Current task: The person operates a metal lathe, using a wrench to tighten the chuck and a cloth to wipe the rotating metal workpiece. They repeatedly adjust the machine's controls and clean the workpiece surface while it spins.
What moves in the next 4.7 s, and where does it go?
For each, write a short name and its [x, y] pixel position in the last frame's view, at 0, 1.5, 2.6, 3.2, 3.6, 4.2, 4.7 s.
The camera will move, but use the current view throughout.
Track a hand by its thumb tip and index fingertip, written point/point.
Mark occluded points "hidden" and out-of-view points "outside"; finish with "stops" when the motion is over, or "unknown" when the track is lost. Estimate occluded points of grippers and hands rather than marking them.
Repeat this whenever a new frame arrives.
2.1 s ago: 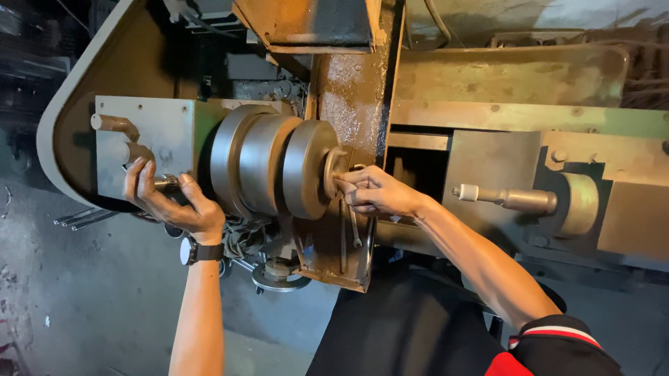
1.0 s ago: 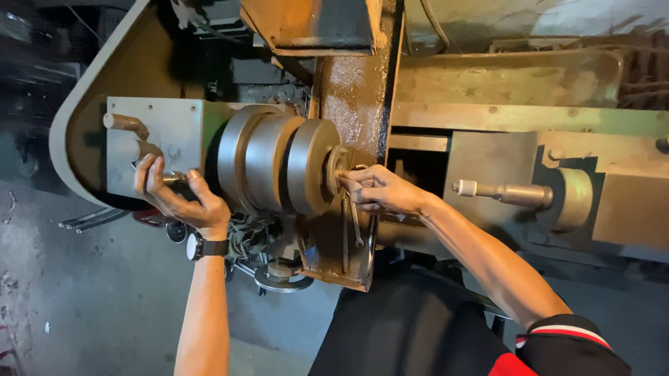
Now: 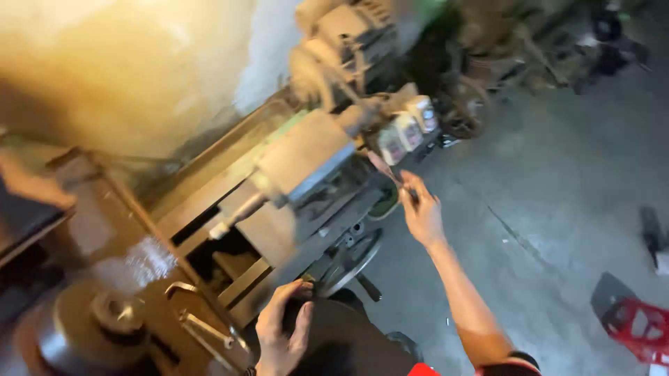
round metal lathe chuck: [89, 329] [89, 329] [89, 329] [89, 329] [89, 329] [67, 333] [62, 332]
grey-beige cloth rag: hidden outside outside outside [195, 349] [182, 292] [176, 308]
left hand: [307, 302]/[299, 283] outside outside outside [234, 352]/[211, 331] outside outside
right hand: [401, 191]/[402, 185] [290, 321]/[286, 327] outside outside [206, 335]/[186, 291] [167, 304]/[123, 259] [152, 305]/[123, 280]

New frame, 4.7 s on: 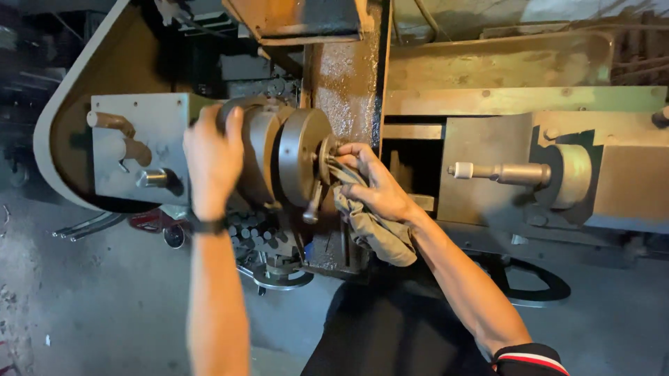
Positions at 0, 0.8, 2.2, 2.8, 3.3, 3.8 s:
round metal lathe chuck: [277, 157] [244, 179] stops
grey-beige cloth rag: [374, 225] [336, 254] [191, 286] [237, 309] [220, 248] hidden
shiny steel cylindrical pin: [153, 179] [153, 179] hidden [252, 287] [276, 275] [355, 266]
left hand: [240, 114]/[228, 112] [287, 285]/[275, 267] [209, 288]/[198, 276] [228, 297]/[233, 277] [224, 237]/[194, 226] [169, 196]/[134, 189]
right hand: [345, 193]/[339, 154] [341, 209]/[329, 182] [185, 274]/[189, 277] [243, 298]/[235, 288] [268, 291]/[265, 274] [353, 280]/[346, 264]

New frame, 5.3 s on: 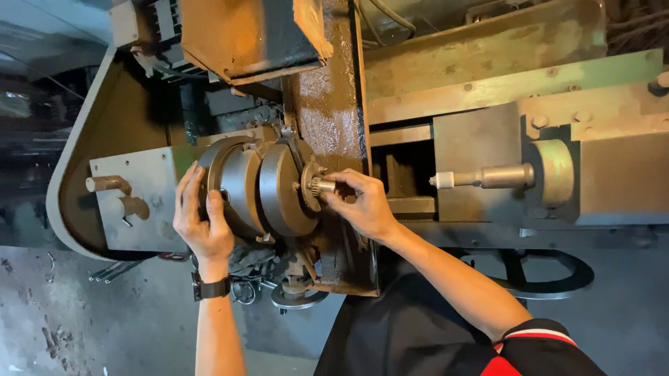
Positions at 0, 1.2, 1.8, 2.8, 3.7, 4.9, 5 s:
shiny steel cylindrical pin: [324, 186] [323, 183] [321, 186] [323, 191] [296, 207] hidden hidden
dark metal rod: [342, 240] [342, 240] [342, 240] [342, 240] [342, 240] [323, 267] [324, 252]
left hand: [212, 189]/[200, 168] [215, 190]/[205, 170] [217, 194]/[202, 171] [220, 196]/[202, 171] [216, 192]/[190, 170] [338, 161]/[342, 148] [342, 161]/[345, 146]
right hand: [326, 195]/[327, 177] [325, 194]/[325, 171] [339, 128]/[317, 136] [323, 117]/[303, 127] [358, 288]/[374, 261] [326, 289]/[305, 275] [322, 272]/[309, 254]

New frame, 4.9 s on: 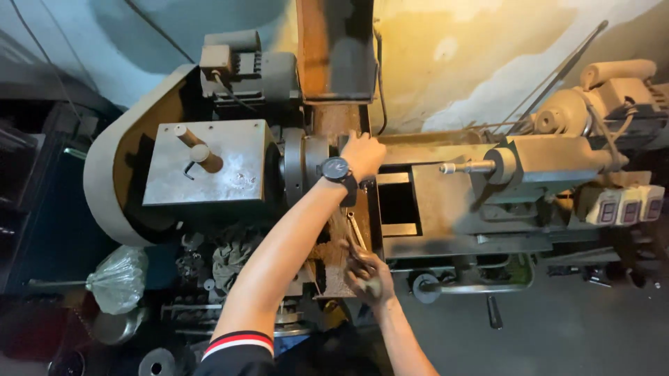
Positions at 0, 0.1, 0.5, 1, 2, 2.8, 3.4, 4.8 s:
shiny steel cylindrical pin: hidden hidden hidden hidden hidden [361, 217] [346, 273] [224, 179]
small roller bearing cage: hidden hidden hidden hidden hidden [389, 206] [356, 266] [231, 182]
steel combination wrench: [356, 231] [356, 231] [356, 231] [356, 231] [356, 231] [356, 231] [356, 231] [372, 226]
left hand: [372, 163]/[373, 156] [371, 167]/[372, 159] [372, 170]/[370, 164] [382, 168]/[374, 162] [399, 133]/[392, 129] [360, 227]/[350, 216] [350, 286]/[343, 269] [301, 163]/[289, 140]
right hand: [363, 258]/[341, 248] [355, 248]/[339, 239] [345, 251]/[336, 241] [353, 255]/[341, 245] [387, 203]/[388, 189] [391, 214]/[388, 205] [352, 269]/[344, 260] [369, 229]/[367, 230]

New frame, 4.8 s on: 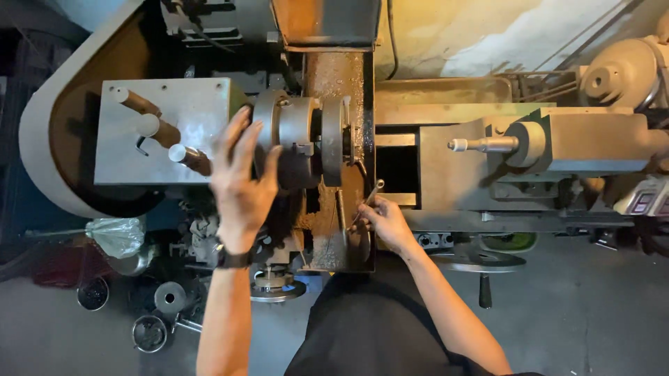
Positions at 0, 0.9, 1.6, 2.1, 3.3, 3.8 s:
steel combination wrench: [366, 204] [361, 180] [375, 184] [366, 166] [372, 161] [354, 227]
left hand: [275, 148]/[257, 120] [281, 107]/[252, 98] [283, 167]/[255, 157] [360, 133]/[352, 118] [351, 136]/[344, 118] [352, 131]/[346, 116]
right hand: [362, 208]/[360, 208] [357, 196]/[358, 175] [371, 199]/[377, 167] [366, 189]/[367, 160] [362, 174]/[368, 138] [369, 211]/[367, 193]

